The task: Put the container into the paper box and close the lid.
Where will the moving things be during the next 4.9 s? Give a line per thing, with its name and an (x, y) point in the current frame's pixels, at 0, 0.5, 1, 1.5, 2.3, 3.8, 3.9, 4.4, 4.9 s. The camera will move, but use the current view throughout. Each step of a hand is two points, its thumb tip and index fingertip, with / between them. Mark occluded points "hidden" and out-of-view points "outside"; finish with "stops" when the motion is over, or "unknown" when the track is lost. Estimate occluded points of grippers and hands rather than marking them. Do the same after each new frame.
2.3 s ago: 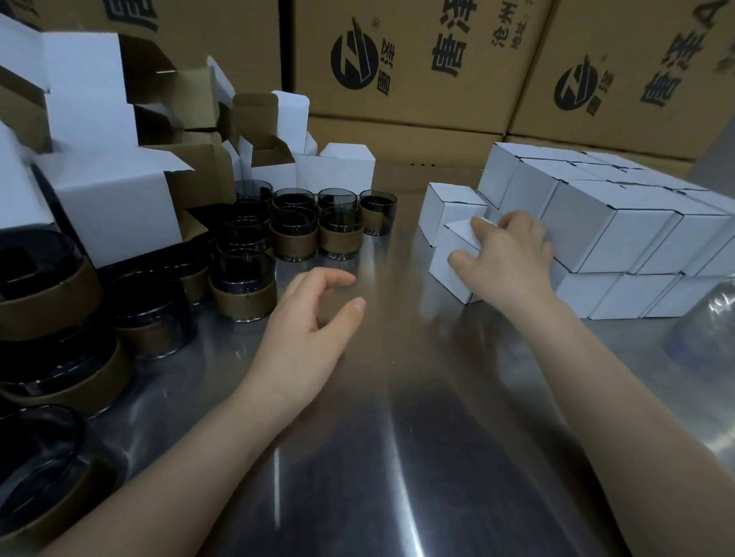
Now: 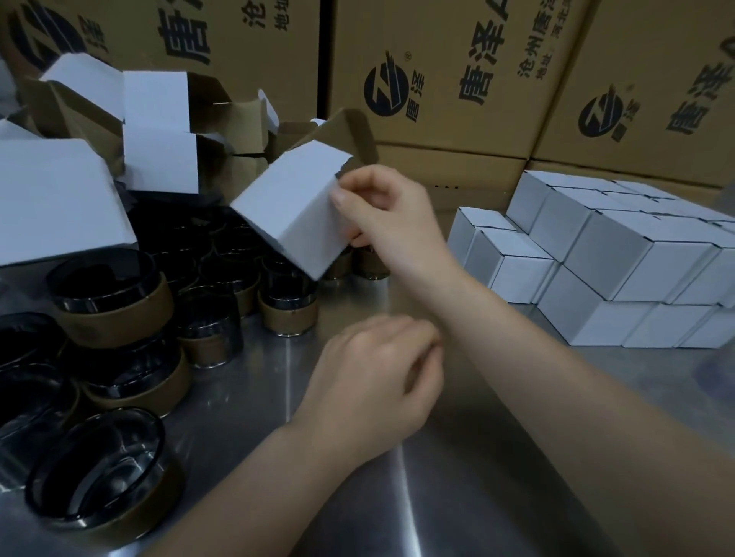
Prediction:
white paper box with lid: (301, 207) (399, 271) (395, 290) (411, 303) (414, 305) (409, 306) (411, 305) (411, 312) (413, 318)
dark glass cup with brown sleeve: (371, 261) (371, 261) (371, 261) (371, 261) hidden (463, 230) (468, 228) (443, 239) (419, 251)
left hand: (436, 339)/(430, 344) (393, 317)/(359, 240) (418, 330)/(382, 239) (417, 347)/(395, 277) (418, 347)/(393, 283) (408, 341)/(384, 269) (407, 340)/(383, 268) (412, 332)/(379, 274) (414, 333)/(375, 271)
right hand: (336, 193)/(336, 194) (409, 271)/(408, 260) (399, 297)/(394, 292) (461, 246)/(450, 234) (401, 226)/(414, 225) (487, 193)/(456, 203) (483, 195)/(462, 200) (460, 223)/(428, 192) (423, 268)/(420, 205)

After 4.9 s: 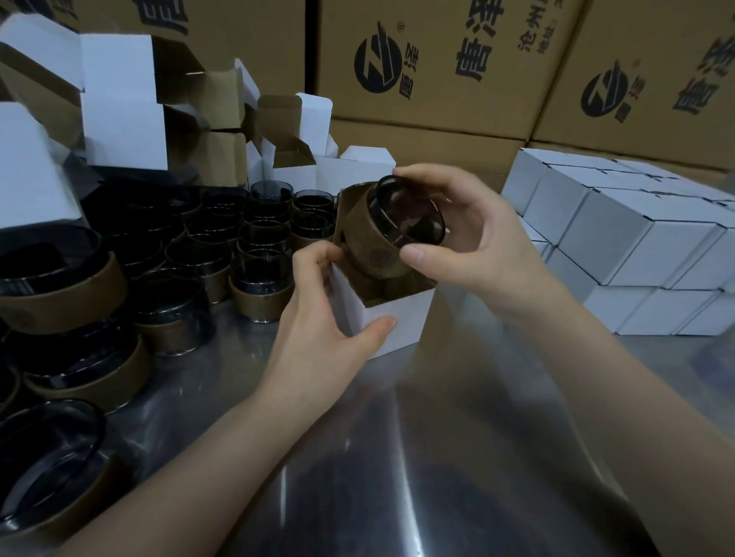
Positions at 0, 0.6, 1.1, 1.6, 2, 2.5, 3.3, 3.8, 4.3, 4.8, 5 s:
white paper box with lid: (386, 302) (386, 306) (394, 309) (399, 310) (396, 309) (396, 312) (395, 307) (392, 314) stops
dark glass cup with brown sleeve: (393, 227) (392, 257) (397, 275) (395, 288) (384, 290) (386, 290) (399, 290) (399, 290) hidden hidden hidden
left hand: (393, 319)/(349, 252) (393, 322)/(347, 257) (403, 331)/(363, 262) (409, 335)/(372, 259) (405, 333)/(365, 263) (405, 332)/(363, 263) (399, 326)/(377, 245) (375, 281)/(394, 258) (372, 291)/(331, 213) (364, 288)/(380, 271) (356, 271)/(378, 276)
right hand: (399, 248)/(399, 179) (394, 277)/(384, 204) (400, 293)/(382, 238) (398, 304)/(393, 261) (389, 301)/(390, 295) (392, 306)/(383, 282) (455, 228)/(442, 209) (419, 264)/(403, 248) (409, 273)/(394, 235) (424, 260)/(392, 257) (411, 271)/(391, 258)

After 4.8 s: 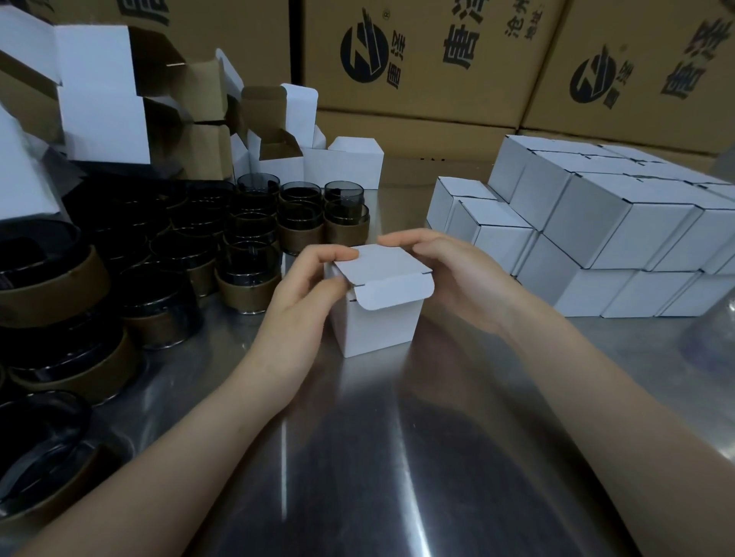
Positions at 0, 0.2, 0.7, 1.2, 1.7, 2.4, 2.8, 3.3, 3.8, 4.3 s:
white paper box with lid: (377, 302) (377, 302) (375, 301) (376, 304) (375, 305) (375, 304) (374, 304) (373, 304) (395, 306) (498, 277)
left hand: (348, 277)/(363, 259) (340, 259)/(362, 264) (393, 312)/(360, 268) (376, 288)/(359, 262) (374, 278)/(356, 258) (374, 280)/(360, 259) (362, 285)/(355, 263) (362, 290)/(359, 258) (387, 293)/(370, 249) (405, 339)/(416, 344)
right hand: (409, 248)/(376, 246) (395, 259)/(375, 246) (396, 266)/(375, 252) (397, 289)/(376, 249) (394, 283)/(374, 246) (394, 260)/(372, 253) (389, 277)/(368, 254) (387, 287)/(361, 260) (379, 320)/(353, 241) (491, 284)/(467, 227)

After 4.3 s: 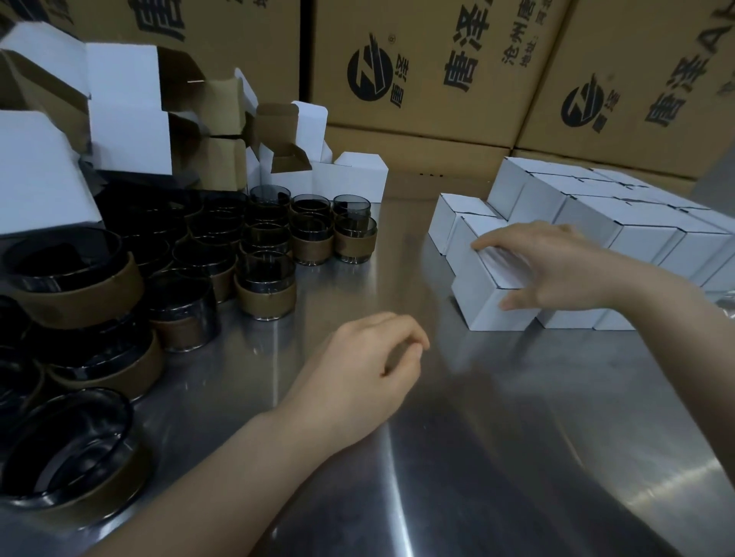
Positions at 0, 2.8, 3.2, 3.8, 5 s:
white paper box with lid: (496, 289) (520, 281) stops
white paper box with lid: (41, 175) hidden hidden (350, 256) (381, 298)

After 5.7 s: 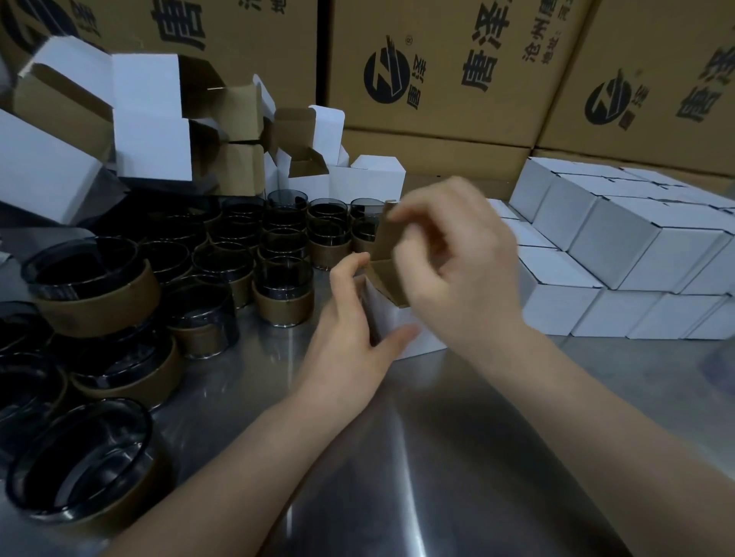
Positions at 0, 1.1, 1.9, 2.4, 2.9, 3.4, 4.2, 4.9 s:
white paper box with lid: (402, 310) (427, 309) (421, 309) (413, 314) (414, 311) (413, 312) (419, 315) (424, 316)
dark glass cup with brown sleeve: (284, 292) (297, 218) (417, 218) (418, 244) (412, 245) (435, 257) (428, 287) (425, 296)
left hand: (416, 326)/(379, 259) (418, 325)/(389, 246) (410, 327)/(378, 255) (420, 318)/(370, 248) (417, 313)/(375, 235) (415, 316)/(376, 253) (434, 333)/(396, 251) (427, 324)/(395, 239)
right hand: (417, 223)/(399, 218) (282, 194)/(294, 172) (455, 213)/(424, 155) (445, 270)/(418, 207) (414, 239)/(408, 195) (429, 261)/(444, 200) (407, 306)/(428, 266) (421, 258)/(447, 259)

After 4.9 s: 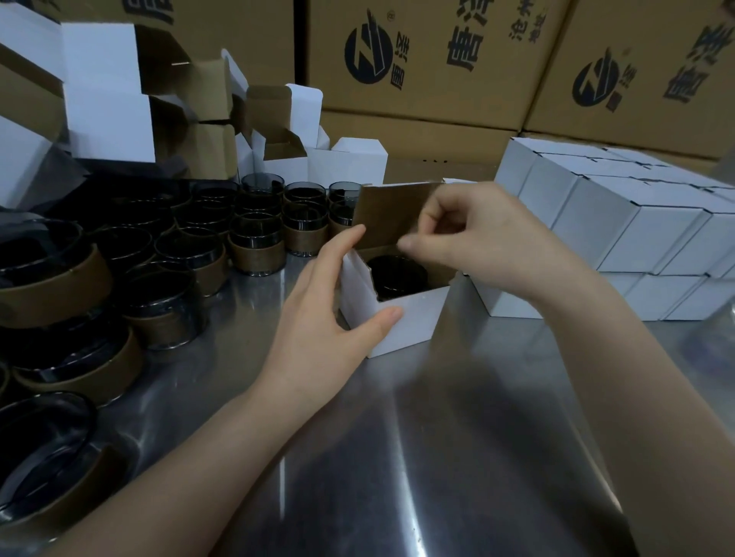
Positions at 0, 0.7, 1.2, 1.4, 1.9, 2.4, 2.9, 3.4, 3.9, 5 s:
white paper box with lid: (396, 301) (382, 306) (380, 306) (380, 305) (381, 305) (384, 306) (378, 310) (378, 310) (379, 311) (380, 300)
left hand: (400, 309)/(365, 220) (385, 297)/(380, 232) (366, 285)/(330, 247) (366, 283)/(350, 218) (347, 278)/(374, 261) (402, 317)/(375, 269) (392, 295)/(374, 266) (389, 295)/(372, 269) (367, 285)/(371, 273) (362, 273)/(355, 243)
right hand: (394, 241)/(421, 241) (405, 251)/(396, 227) (392, 268)/(388, 244) (395, 270)/(384, 242) (419, 266)/(380, 253) (413, 319)/(376, 253) (403, 297)/(379, 250) (404, 302)/(378, 254) (402, 289)/(381, 261) (386, 309)/(372, 257)

